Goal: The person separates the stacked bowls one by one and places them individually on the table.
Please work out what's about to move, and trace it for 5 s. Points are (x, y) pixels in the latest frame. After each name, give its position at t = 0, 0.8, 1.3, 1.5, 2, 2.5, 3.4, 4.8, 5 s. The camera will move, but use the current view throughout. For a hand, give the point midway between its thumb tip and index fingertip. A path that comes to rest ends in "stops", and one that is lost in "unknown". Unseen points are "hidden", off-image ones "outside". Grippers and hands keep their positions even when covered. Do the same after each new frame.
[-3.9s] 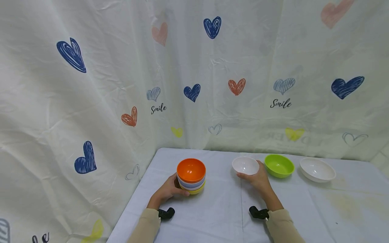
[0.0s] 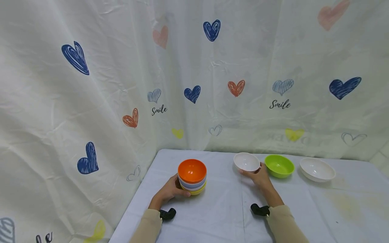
orange bowl: (192, 171) (192, 171) (192, 171) (192, 171) (192, 171) (192, 171) (192, 170) (207, 163) (210, 163)
right hand: (256, 167) (257, 164) (230, 163) (217, 166) (202, 169) (199, 169) (198, 170) (213, 163) (215, 163)

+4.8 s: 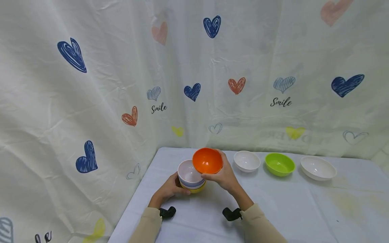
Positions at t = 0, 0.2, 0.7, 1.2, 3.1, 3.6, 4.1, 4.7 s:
orange bowl: (207, 161) (210, 162) (222, 165) (240, 173) (324, 190) (332, 193) (334, 193) (335, 194)
right hand: (212, 161) (215, 162) (228, 165) (246, 172) (333, 190) (341, 195) unknown

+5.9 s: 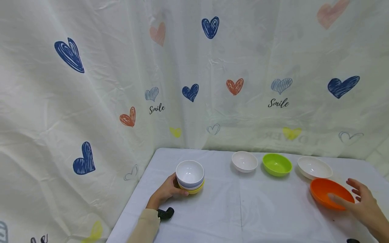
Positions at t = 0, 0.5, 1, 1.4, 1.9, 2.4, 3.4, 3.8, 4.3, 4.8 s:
right hand: (348, 188) (313, 173) (262, 170) (233, 169) (209, 168) (199, 170) (196, 172) (196, 171) (196, 169) (201, 166)

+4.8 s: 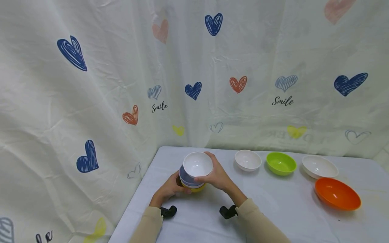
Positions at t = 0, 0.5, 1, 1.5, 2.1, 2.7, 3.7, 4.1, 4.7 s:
white bowl: (198, 165) (207, 163) (220, 165) (238, 173) (261, 182) (276, 182) (288, 186) stops
right hand: (204, 165) (213, 163) (227, 166) (245, 174) (267, 182) (284, 182) (297, 185) stops

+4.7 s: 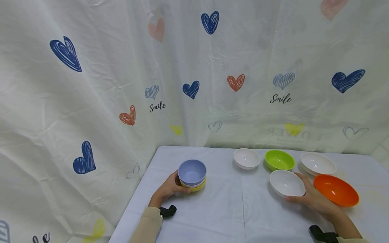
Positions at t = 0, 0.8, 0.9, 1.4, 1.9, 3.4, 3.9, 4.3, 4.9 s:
right hand: (296, 184) (297, 183) (298, 183) (298, 177) (290, 172) (240, 165) (216, 163) (204, 168) (199, 172)

